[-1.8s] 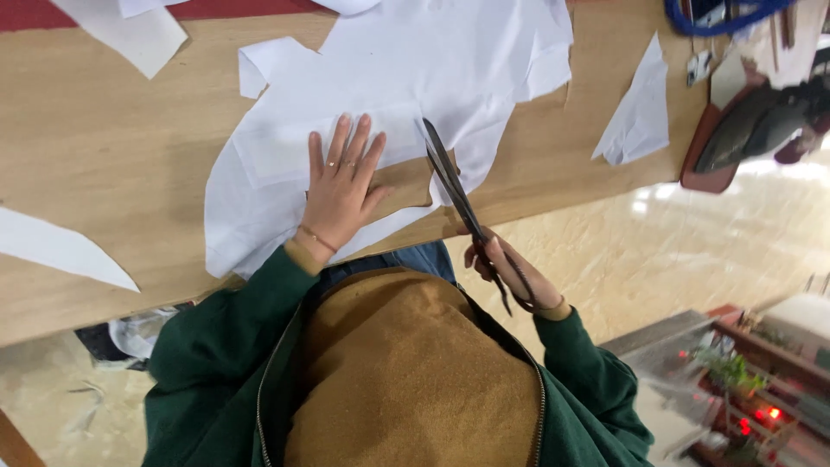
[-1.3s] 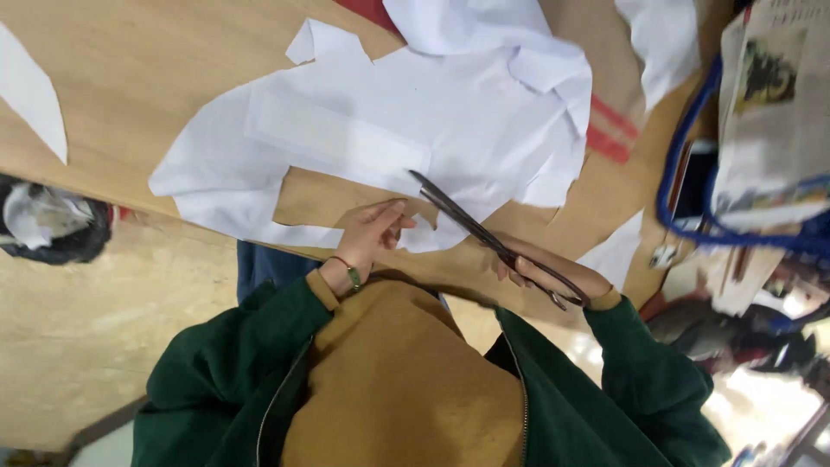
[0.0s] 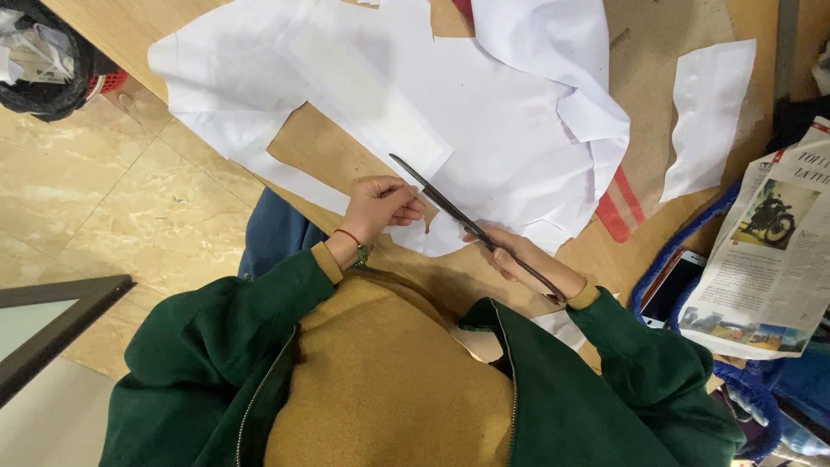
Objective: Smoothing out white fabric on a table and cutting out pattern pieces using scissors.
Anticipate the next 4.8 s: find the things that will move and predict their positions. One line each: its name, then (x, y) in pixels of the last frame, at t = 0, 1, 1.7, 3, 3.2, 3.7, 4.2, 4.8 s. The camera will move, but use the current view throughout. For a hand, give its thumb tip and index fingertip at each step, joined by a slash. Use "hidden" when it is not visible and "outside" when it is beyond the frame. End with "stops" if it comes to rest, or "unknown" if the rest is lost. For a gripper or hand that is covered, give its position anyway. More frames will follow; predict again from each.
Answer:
large tailor's scissors: (469, 226) (433, 192) (408, 169) (371, 133) (364, 125) (363, 123) (352, 109) (420, 159)
large white fabric: (493, 123) (487, 114) (487, 104) (476, 98) (476, 98) (476, 98) (476, 98) (498, 129)
left hand: (417, 190)/(418, 193) (416, 196)/(417, 198) (416, 193)/(418, 197) (284, 103)/(278, 109) (242, 81)/(224, 66) (238, 95)/(218, 82) (241, 98)/(212, 75) (388, 219)/(398, 203)
right hand: (490, 248)/(464, 233) (454, 209)/(439, 221) (422, 177)/(424, 205) (379, 142)/(396, 177) (375, 137)/(388, 171) (372, 137)/(388, 168) (359, 124)/(380, 155) (411, 225)/(410, 204)

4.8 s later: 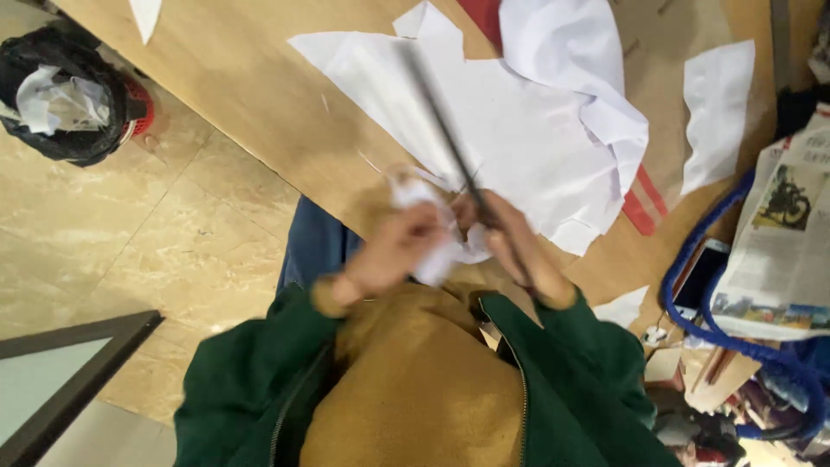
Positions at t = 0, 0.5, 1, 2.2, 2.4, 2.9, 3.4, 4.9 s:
large tailor's scissors: (464, 169) (686, 242) (371, 155) (280, 124) (270, 127) (340, 250) (480, 277) (553, 200)
large white fabric: (532, 136) (549, 141) (530, 126) (537, 122) stops
white rectangular fabric strip: (415, 110) (415, 110) (418, 133) (400, 113) stops
small white triangular scrap: (311, 48) (311, 48) (331, 49) (316, 37) (313, 33) outside outside outside
left hand: (436, 226)/(442, 211) (407, 141)/(417, 123) (319, 52)/(311, 38) (310, 40)/(327, 7) (314, 38)/(332, 7) outside (434, 198)/(454, 148) (456, 207)/(468, 164)
right hand: (461, 229)/(457, 211) (643, 258)/(687, 261) (324, 191)/(372, 177) (254, 137)/(263, 136) (246, 136)/(257, 139) (325, 279)/(309, 246) (499, 297)/(452, 300) (567, 226)/(541, 201)

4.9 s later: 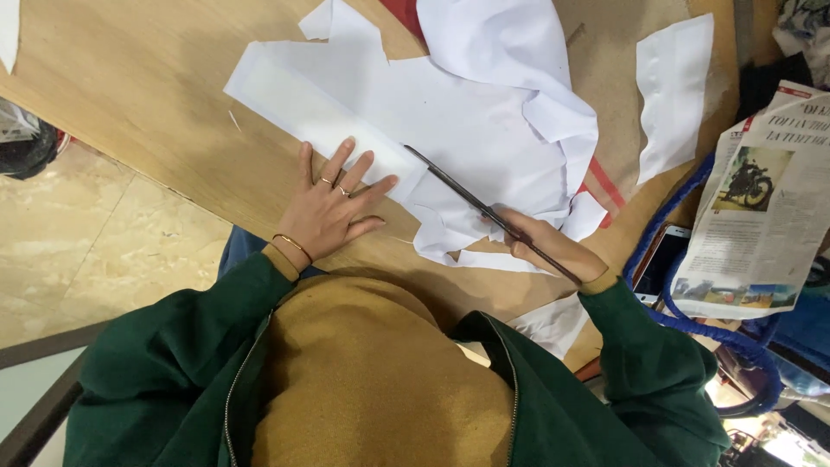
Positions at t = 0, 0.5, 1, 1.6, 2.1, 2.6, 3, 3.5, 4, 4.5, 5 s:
large tailor's scissors: (489, 213) (478, 205) (445, 182) (434, 168) (409, 154) (385, 135) (365, 122) (439, 222) (468, 233) stops
white rectangular fabric strip: (327, 119) (327, 119) (327, 119) (327, 119) (327, 119) (327, 119) (327, 119) (327, 119) (337, 148) (326, 157) (264, 192)
white wavy-edged fabric strip: (673, 96) (673, 96) (673, 96) (673, 96) (673, 96) (673, 96) (673, 96) (673, 96) (673, 96) (673, 67) (306, 233)
left hand: (389, 225)/(397, 179) (388, 224)/(391, 169) (385, 222)/(388, 167) (383, 222)/(386, 165) (381, 219)/(385, 164) (379, 219)/(383, 163) (379, 220)/(381, 162) (365, 177)/(367, 152) (342, 137)/(329, 124) (329, 158)/(324, 143) (255, 173)/(315, 147)
right hand: (500, 243)/(480, 211) (488, 234)/(478, 201) (459, 211)/(451, 189) (449, 197)/(443, 181) (418, 178)/(421, 176) (392, 160)/(399, 156) (369, 146)/(381, 145) (431, 253)/(459, 229) (469, 275)/(494, 242) (661, 131)/(667, 116) (368, 177)/(374, 157)

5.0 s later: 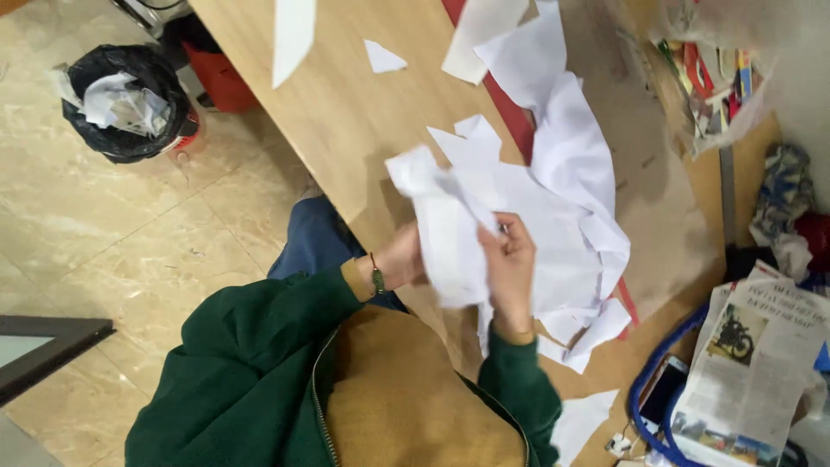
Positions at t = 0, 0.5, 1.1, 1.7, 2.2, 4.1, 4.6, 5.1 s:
large tailor's scissors: (520, 307) (520, 307) (527, 312) (541, 332) (617, 397) (667, 355) stops
large white fabric: (558, 221) (558, 221) (558, 221) (558, 221) (558, 221) (558, 221) (558, 221) (589, 196)
white rectangular fabric strip: (428, 214) (296, 31) outside stops
white wavy-edged fabric strip: (456, 246) (335, 54) outside stops
off-white interfacing sheet: (480, 32) (480, 32) (480, 32) (520, 1) hidden hidden hidden hidden
left hand: (450, 195)/(465, 199) (276, 43)/outside (394, 161)/(422, 131) (478, 65)/(487, 46) unknown
right hand: (489, 231)/(497, 218) (365, 179)/(391, 157) (516, 330)/(541, 318) (535, 350)/(547, 342) (588, 404)/(610, 412) outside unknown

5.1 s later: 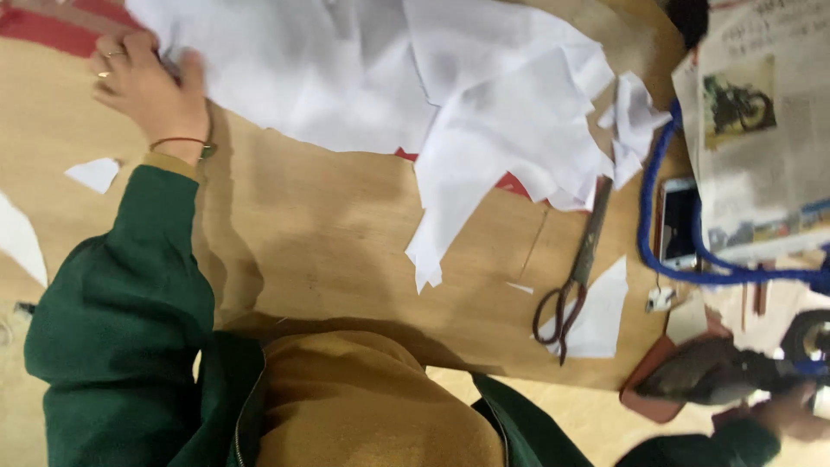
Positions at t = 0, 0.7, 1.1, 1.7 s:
large white fabric: (428, 91) (398, 86) (422, 84) (491, 204)
left hand: (195, 56)/(160, 49) (150, 75)/(180, 68) (185, 88)/(217, 67) (153, 37)/(160, 61)
right hand: (818, 378)/outside (569, 238)/(568, 232) (439, 205)/(468, 198) (764, 285)/(745, 233)

